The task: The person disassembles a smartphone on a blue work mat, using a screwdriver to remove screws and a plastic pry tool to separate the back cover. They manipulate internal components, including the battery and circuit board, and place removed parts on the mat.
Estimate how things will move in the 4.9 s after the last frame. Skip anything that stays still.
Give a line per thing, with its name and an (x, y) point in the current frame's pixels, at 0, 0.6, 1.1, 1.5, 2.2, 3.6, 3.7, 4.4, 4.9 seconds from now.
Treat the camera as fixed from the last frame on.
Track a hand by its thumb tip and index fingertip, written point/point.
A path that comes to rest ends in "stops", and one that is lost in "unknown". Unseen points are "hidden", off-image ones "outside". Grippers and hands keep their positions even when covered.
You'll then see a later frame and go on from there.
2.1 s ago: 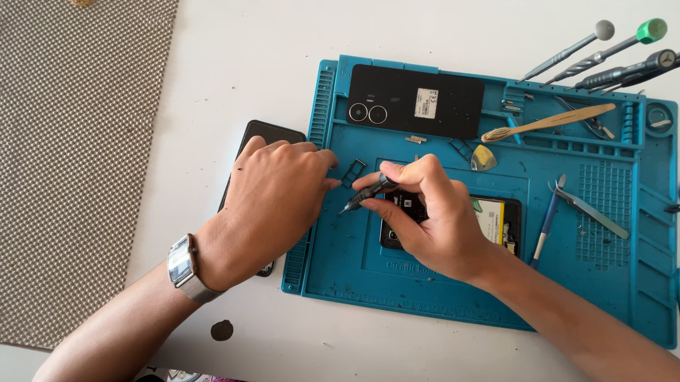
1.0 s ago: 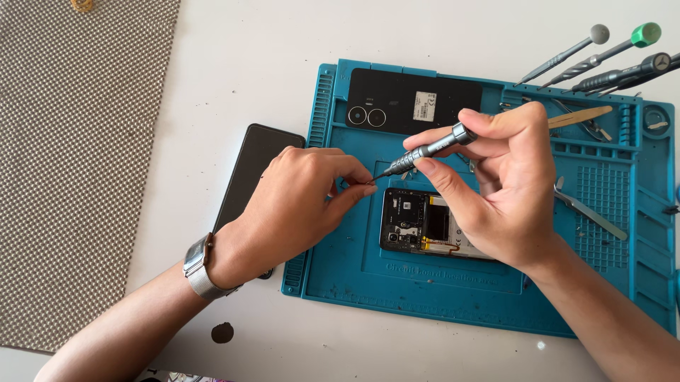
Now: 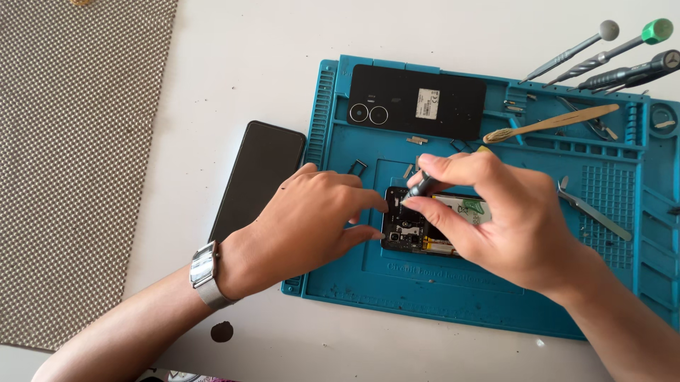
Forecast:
gray metal precision screwdriver: (420, 186) (419, 176) (415, 179) (401, 189) (415, 171) (389, 186) (399, 182) (384, 185) (356, 214)
left hand: (373, 241)/(378, 213) (371, 240)/(372, 217) (366, 236)/(370, 212) (350, 178)/(350, 185) (352, 181)/(348, 188) (345, 168)/(328, 184) (345, 171)/(328, 188) (345, 166)/(324, 188) (344, 172)/(324, 192)
right hand: (412, 212)/(429, 167) (408, 196)/(430, 162) (406, 203)/(426, 170) (405, 219)/(417, 189) (396, 200)/(412, 159) (390, 214)/(391, 183) (389, 209)/(396, 180) (383, 214)/(386, 180) (359, 239)/(357, 202)

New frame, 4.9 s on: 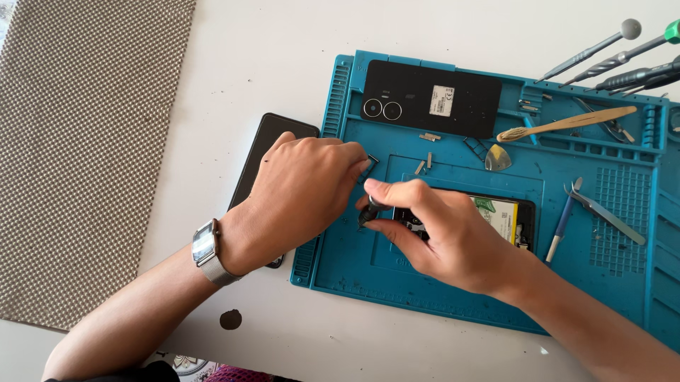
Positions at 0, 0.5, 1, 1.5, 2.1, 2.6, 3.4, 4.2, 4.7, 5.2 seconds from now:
gray metal precision screwdriver: (371, 209) (383, 195) (414, 173) (367, 203) (494, 211) (487, 211) (479, 234) (475, 232) (463, 250) (462, 239)
left hand: (359, 166)/(338, 186) (350, 170)/(350, 177) (360, 207)/(369, 192) (364, 180)/(360, 179) (399, 265)/(397, 232) (414, 284)/(409, 263) (414, 282)/(417, 260) (415, 283)/(410, 262) (418, 281)/(413, 264) (425, 325)/(422, 317)
right hand: (372, 234)/(373, 196) (381, 212)/(396, 173) (416, 184)/(451, 142) (368, 220)/(380, 177) (507, 219)/(526, 164) (498, 218)/(514, 176) (479, 251)/(506, 210) (477, 247)/(506, 213) (459, 268)/(486, 239) (451, 267)/(483, 234)

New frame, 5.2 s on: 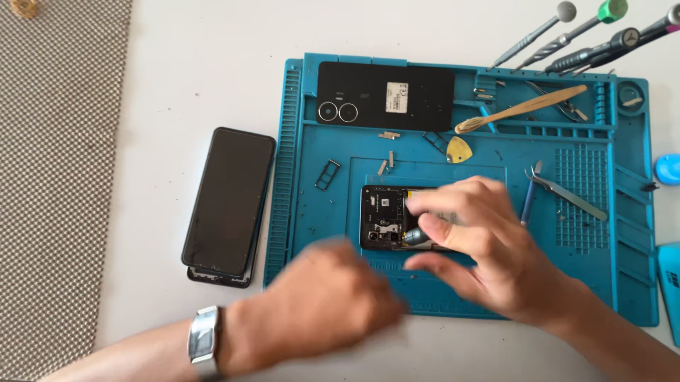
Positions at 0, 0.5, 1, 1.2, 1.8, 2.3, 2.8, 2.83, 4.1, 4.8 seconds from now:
gray metal precision screwdriver: (416, 236) (413, 238) (412, 241) (415, 242) (412, 230) (319, 210) (289, 174) (288, 174) (455, 171) (452, 174)
left hand: (392, 323)/(388, 316) outside outside outside outside outside/(379, 376) (395, 378)/(384, 365) (396, 378)/(385, 365) (431, 336)/(414, 308) (425, 324)/(405, 304)
right hand: (411, 263)/(431, 230) (421, 267)/(425, 232) (413, 266)/(427, 235) (411, 270)/(424, 236) (419, 260)/(426, 222) (330, 227)/(332, 195) (293, 194)/(292, 170) (292, 194)/(292, 170) (465, 171)/(480, 132) (462, 173)/(476, 135)

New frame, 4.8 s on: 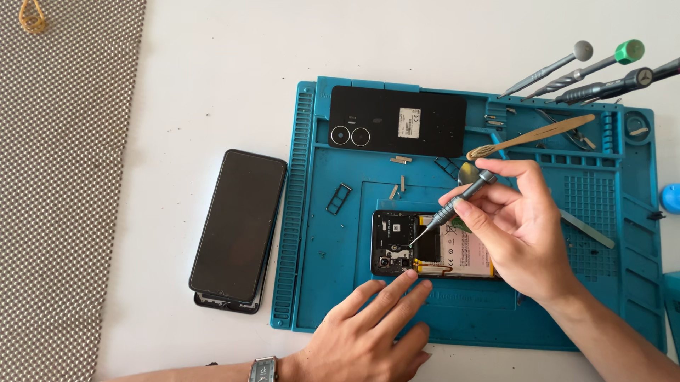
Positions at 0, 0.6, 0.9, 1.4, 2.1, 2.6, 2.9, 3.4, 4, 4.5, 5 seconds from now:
gray metal precision screwdriver: (454, 206) (459, 205) (457, 205) (454, 206) (456, 206) (455, 206) (459, 209) (457, 239) (449, 231) (428, 251) (436, 239)
left hand: (427, 357)/(407, 336) (425, 359)/(409, 336) (426, 360)/(410, 335) (425, 359)/(410, 336) (426, 359)/(411, 336) (424, 359)/(411, 336) (424, 359)/(410, 337) (424, 358)/(411, 334) (424, 359)/(412, 334) (422, 358)/(412, 330) outside/(432, 376)
right hand: (464, 205)/(477, 169) (472, 209)/(484, 166) (471, 212)/(481, 166) (468, 213)/(479, 168) (469, 213)/(481, 168) (469, 213)/(483, 167) (473, 215)/(490, 171) (460, 251)/(485, 228) (447, 245)/(464, 216) (425, 272)/(455, 253) (438, 254)/(478, 243)

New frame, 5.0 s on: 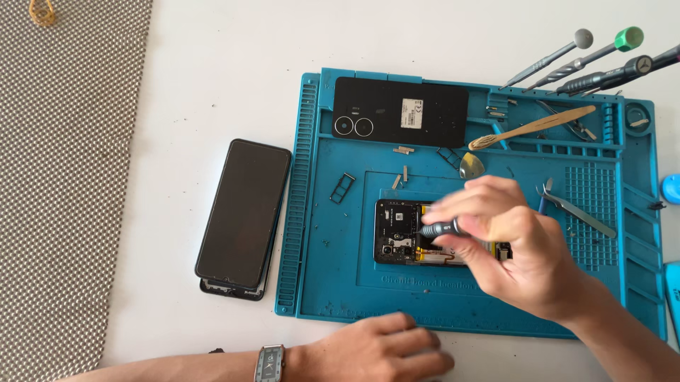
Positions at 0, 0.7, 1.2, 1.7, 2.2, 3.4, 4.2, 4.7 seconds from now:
gray metal precision screwdriver: (442, 228) (437, 225) (432, 230) (377, 228) (294, 185) (441, 173) (413, 188) (413, 187)
left hand: outside/(437, 368) outside/(442, 367) outside/(440, 369) outside/(440, 364) outside/(437, 363) (439, 376)/(429, 361) (433, 353)/(412, 335) (433, 353)/(411, 336)
right hand: (443, 244)/(484, 232) (441, 243)/(479, 227) (432, 245)/(457, 226) (382, 247)/(405, 219) (298, 197)/(306, 167) (438, 155)/(476, 129) (409, 176)/(440, 153) (410, 176)/(440, 153)

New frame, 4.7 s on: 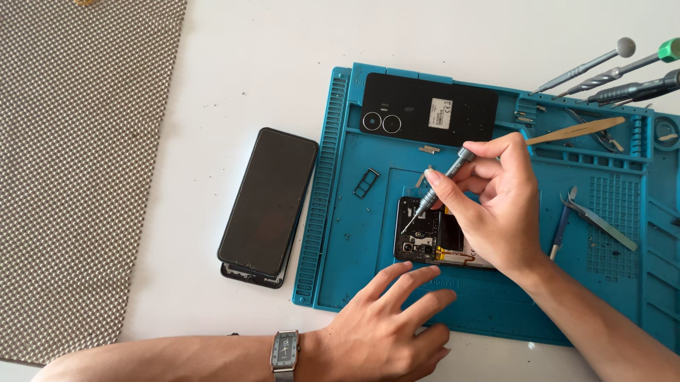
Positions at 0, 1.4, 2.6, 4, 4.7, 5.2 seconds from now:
gray metal precision screwdriver: (438, 189) (439, 193) (433, 197) (415, 224) (408, 230) (400, 232)
left hand: (446, 357)/(424, 338) (437, 343)/(414, 298) (441, 361)/(423, 332) outside outside outside
right hand: (435, 178)/(468, 156) (434, 187)/(470, 163) (426, 204)/(460, 179) (411, 253)/(439, 223) (407, 263)/(426, 234) (407, 258)/(422, 241)

